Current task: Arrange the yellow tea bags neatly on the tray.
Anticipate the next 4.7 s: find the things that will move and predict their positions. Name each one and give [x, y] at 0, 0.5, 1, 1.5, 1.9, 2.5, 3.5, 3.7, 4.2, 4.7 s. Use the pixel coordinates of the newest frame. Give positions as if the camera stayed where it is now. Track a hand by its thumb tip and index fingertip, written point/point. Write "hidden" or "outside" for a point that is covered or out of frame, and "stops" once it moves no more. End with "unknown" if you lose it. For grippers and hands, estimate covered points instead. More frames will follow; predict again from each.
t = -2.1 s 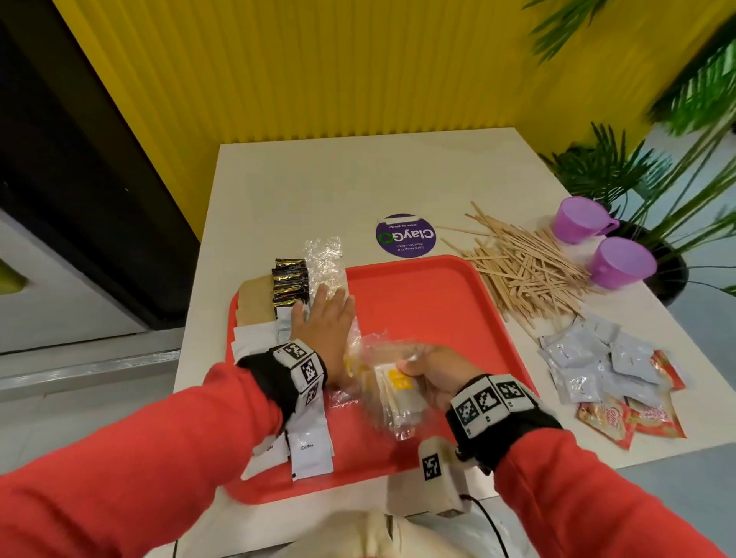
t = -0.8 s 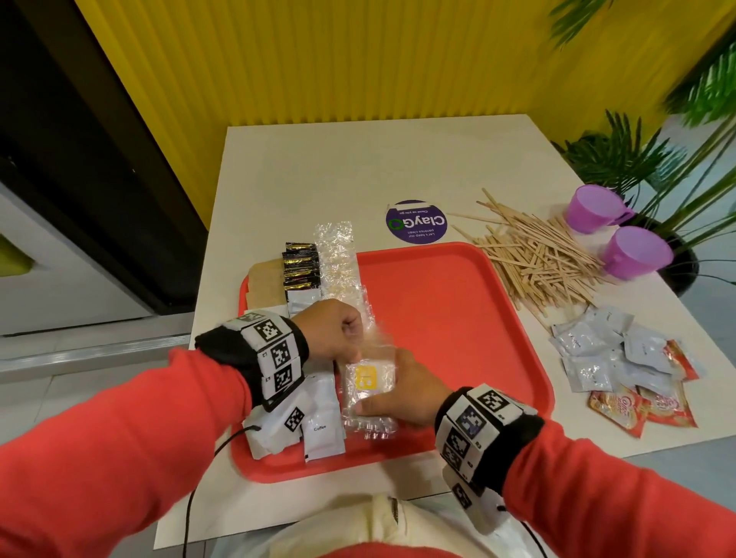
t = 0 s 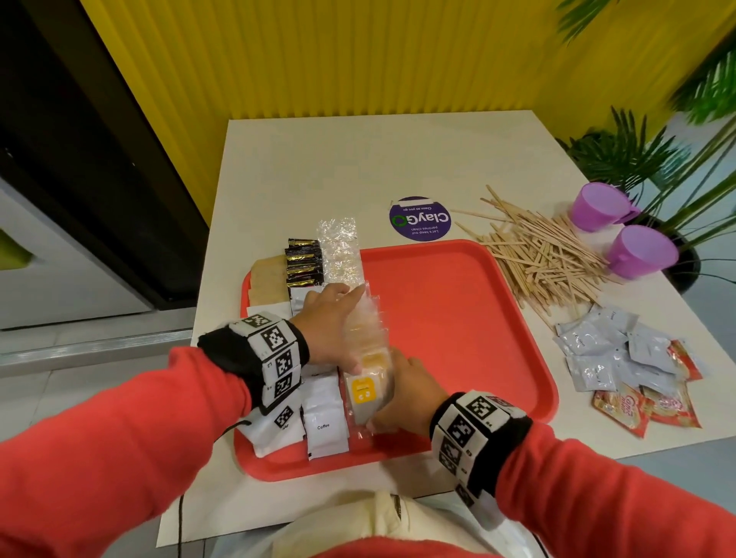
bunch of yellow tea bags in clear wrappers: [368, 374] [368, 382] [369, 381] [369, 380] [369, 377] [360, 358] [358, 351] [359, 349] [357, 342] [357, 334]
left hand: [363, 369]/[362, 282] [362, 398]/[360, 289] [361, 396]/[361, 288] [359, 400]/[363, 293] [368, 385]/[364, 283] [333, 252]/[336, 262] [329, 242]/[332, 259] [322, 245]/[324, 263] [334, 224]/[338, 251] [320, 218]/[324, 238]
right hand: [370, 428]/[385, 347] [367, 437]/[385, 344] [372, 437]/[393, 342] [371, 438]/[388, 340] [367, 422]/[392, 331] [371, 286]/[347, 305] [377, 279]/[344, 297] [378, 270]/[348, 291] [376, 250]/[354, 273] [354, 222]/[361, 261]

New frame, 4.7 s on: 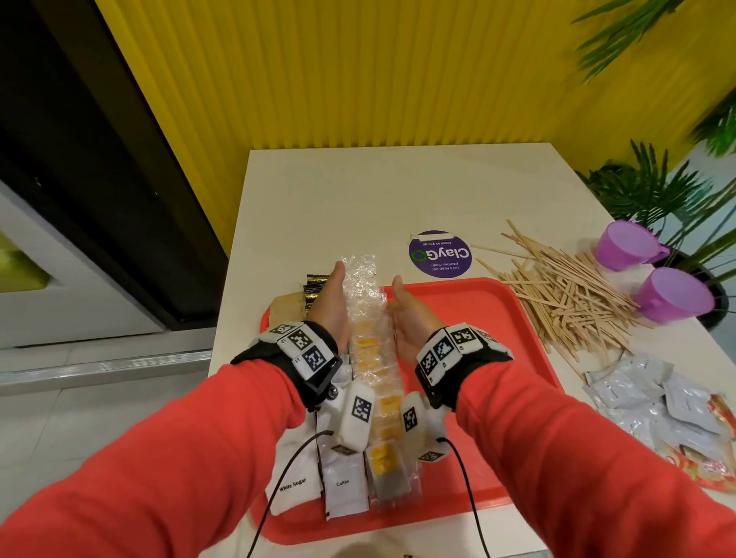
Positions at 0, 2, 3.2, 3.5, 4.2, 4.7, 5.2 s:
left hand: [344, 261]/[345, 278] [332, 231]/[330, 253] [398, 479]/[395, 369] [405, 481]/[396, 370] unknown
right hand: [378, 265]/[381, 298] [414, 233]/[386, 265] [396, 368]/[388, 380] [409, 362]/[393, 370] [425, 372]/[408, 383] [424, 380]/[395, 386] [419, 379]/[386, 386]

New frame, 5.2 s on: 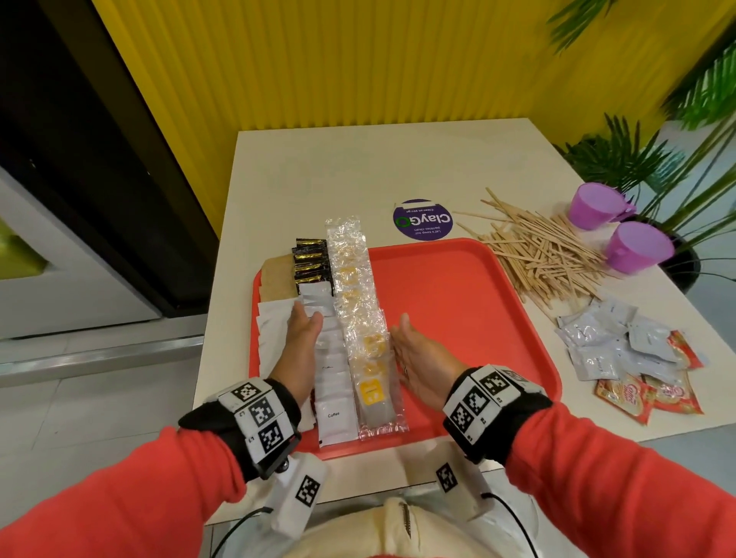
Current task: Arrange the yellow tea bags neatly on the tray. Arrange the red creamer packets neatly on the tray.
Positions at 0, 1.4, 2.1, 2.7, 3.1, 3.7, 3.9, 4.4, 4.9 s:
bunch of red creamer packets: [623, 396] [623, 396] [658, 326] [654, 302] [689, 286] [655, 278] [648, 275] [643, 268] [609, 265]
red creamer packet: [674, 395] [674, 395] [674, 395] [715, 377] [730, 329] hidden hidden hidden hidden
red creamer packet: [684, 350] [684, 350] [684, 350] [684, 350] [683, 346] [681, 340] [676, 341] [711, 296] hidden
left hand: [321, 301]/[303, 293] [609, 371]/[606, 349] [653, 336]/[637, 330] [650, 312]/[650, 299] [684, 295]/[700, 290] [659, 297]/[660, 292] [648, 287]/[649, 279] [653, 292]/[647, 267] [609, 286]/[608, 267]
right hand: [401, 317]/[372, 331] [626, 408]/[626, 374] [673, 346]/[694, 338] [713, 374]/[729, 378] [718, 313]/[729, 309] [664, 348]/[668, 321] [661, 352]/[659, 328] [702, 294]/[712, 293] [624, 315]/[616, 298]

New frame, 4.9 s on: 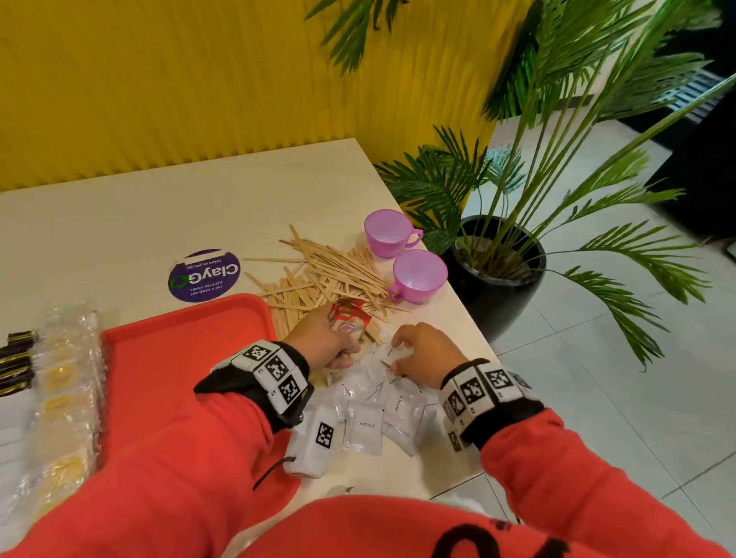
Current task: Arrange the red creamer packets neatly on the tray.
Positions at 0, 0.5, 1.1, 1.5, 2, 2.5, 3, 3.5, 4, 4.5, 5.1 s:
bunch of red creamer packets: [350, 318] [335, 319] [336, 323] [333, 325] [341, 322] [329, 310] [312, 309] [269, 319] [171, 337] [128, 355] [133, 357]
red creamer packet: hidden [397, 366] [393, 369] [398, 355] [354, 349] hidden hidden hidden hidden hidden hidden
left hand: [359, 338]/[357, 316] [343, 343]/[346, 318] [347, 338]/[347, 330] [346, 340]/[344, 322] [353, 303]/[370, 318] [336, 292]/[346, 295] [295, 283]/[317, 285] [258, 292]/[277, 290] [150, 325]/[162, 309] [110, 323]/[123, 314] [120, 317]/[132, 310]
right hand: [393, 361]/[393, 339] [421, 336]/[432, 334] [387, 369]/[404, 348] [404, 349]/[406, 351] [352, 338]/[346, 315] [336, 294]/[340, 307] [312, 306]/[340, 326] [268, 322]/[279, 324] [179, 332]/[183, 313] [142, 345]/[162, 331] [134, 350]/[168, 348]

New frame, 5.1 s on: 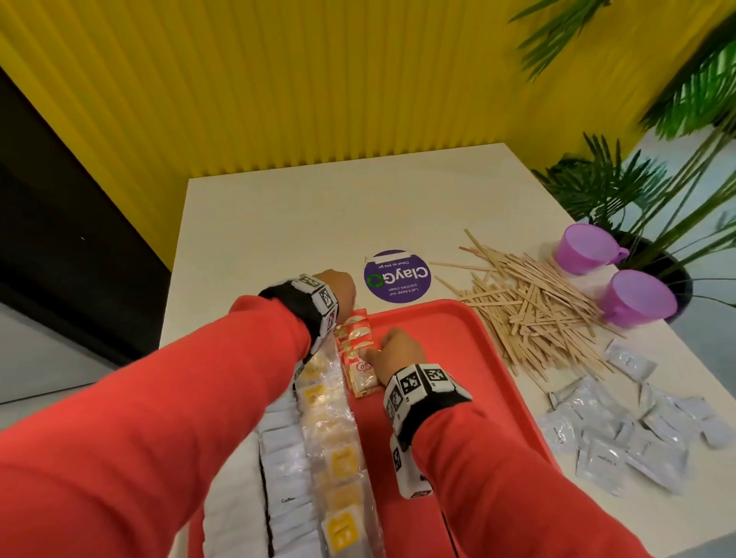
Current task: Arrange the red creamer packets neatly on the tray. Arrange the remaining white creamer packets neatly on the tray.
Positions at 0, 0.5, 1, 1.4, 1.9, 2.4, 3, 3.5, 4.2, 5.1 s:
bunch of white creamer packets: [621, 428] [621, 428] [621, 428] [621, 428] [621, 428] [621, 428] [621, 428] [648, 398] [679, 374] [664, 348]
white creamer packet: hidden hidden hidden hidden hidden hidden hidden hidden [708, 409] [663, 385]
left hand: [343, 312]/[345, 306] [347, 328]/[345, 315] [344, 312]/[341, 306] [346, 312]/[342, 307] [468, 339]/[467, 332] [630, 401]/[614, 386] [657, 401]/[643, 376] [647, 396]/[627, 380] [712, 365]/[682, 372] [688, 355]/[683, 360]
right hand: [361, 346]/[382, 347] [357, 370]/[383, 349] [354, 376]/[379, 354] [370, 372]/[386, 352] [512, 361]/[514, 343] [663, 437]/[659, 392] [694, 407]/[690, 412] [716, 417]/[703, 392] [670, 374]/[692, 358] [667, 345]/[669, 335]

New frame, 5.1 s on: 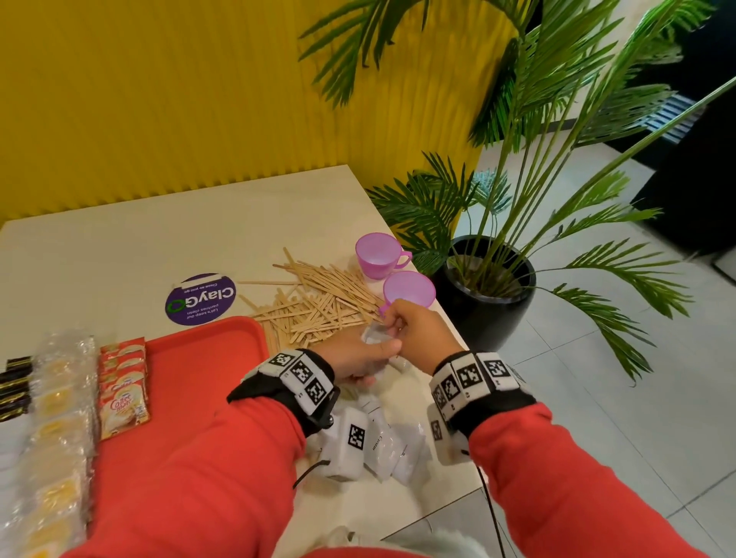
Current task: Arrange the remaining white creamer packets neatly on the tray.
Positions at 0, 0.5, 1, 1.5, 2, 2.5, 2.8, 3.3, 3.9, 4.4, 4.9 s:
bunch of white creamer packets: [375, 338] [355, 327] [369, 335] [353, 336] [354, 338] [358, 356] [355, 350] [345, 351] [340, 352] [327, 346] [303, 341]
white creamer packet: [415, 372] [412, 364] [399, 371] hidden hidden hidden hidden hidden hidden hidden hidden
white creamer packet: hidden hidden hidden hidden [377, 475] [377, 475] [373, 473] [358, 396] hidden hidden hidden
white creamer packet: hidden hidden hidden hidden hidden hidden hidden [385, 434] [379, 423] [370, 331] hidden
white creamer packet: hidden hidden hidden hidden hidden hidden hidden hidden hidden [377, 409] [347, 389]
left hand: [399, 342]/[393, 348] [369, 345]/[375, 332] [392, 365]/[386, 337] [368, 356]/[369, 331] [385, 354]/[376, 341] [357, 373]/[374, 356] [355, 364]/[372, 344] [379, 363]/[367, 362] [349, 367]/[360, 362] [351, 321]/[350, 346] [321, 354]/[309, 345]
right hand: [388, 335]/[384, 326] [424, 376]/[410, 360] [413, 366]/[414, 366] [380, 458]/[389, 409] [399, 378]/[396, 373] [373, 417]/[377, 389] [387, 476]/[354, 438] [369, 388]/[373, 386] [392, 431]/[375, 393] [385, 334]/[377, 322] [342, 381]/[354, 370]

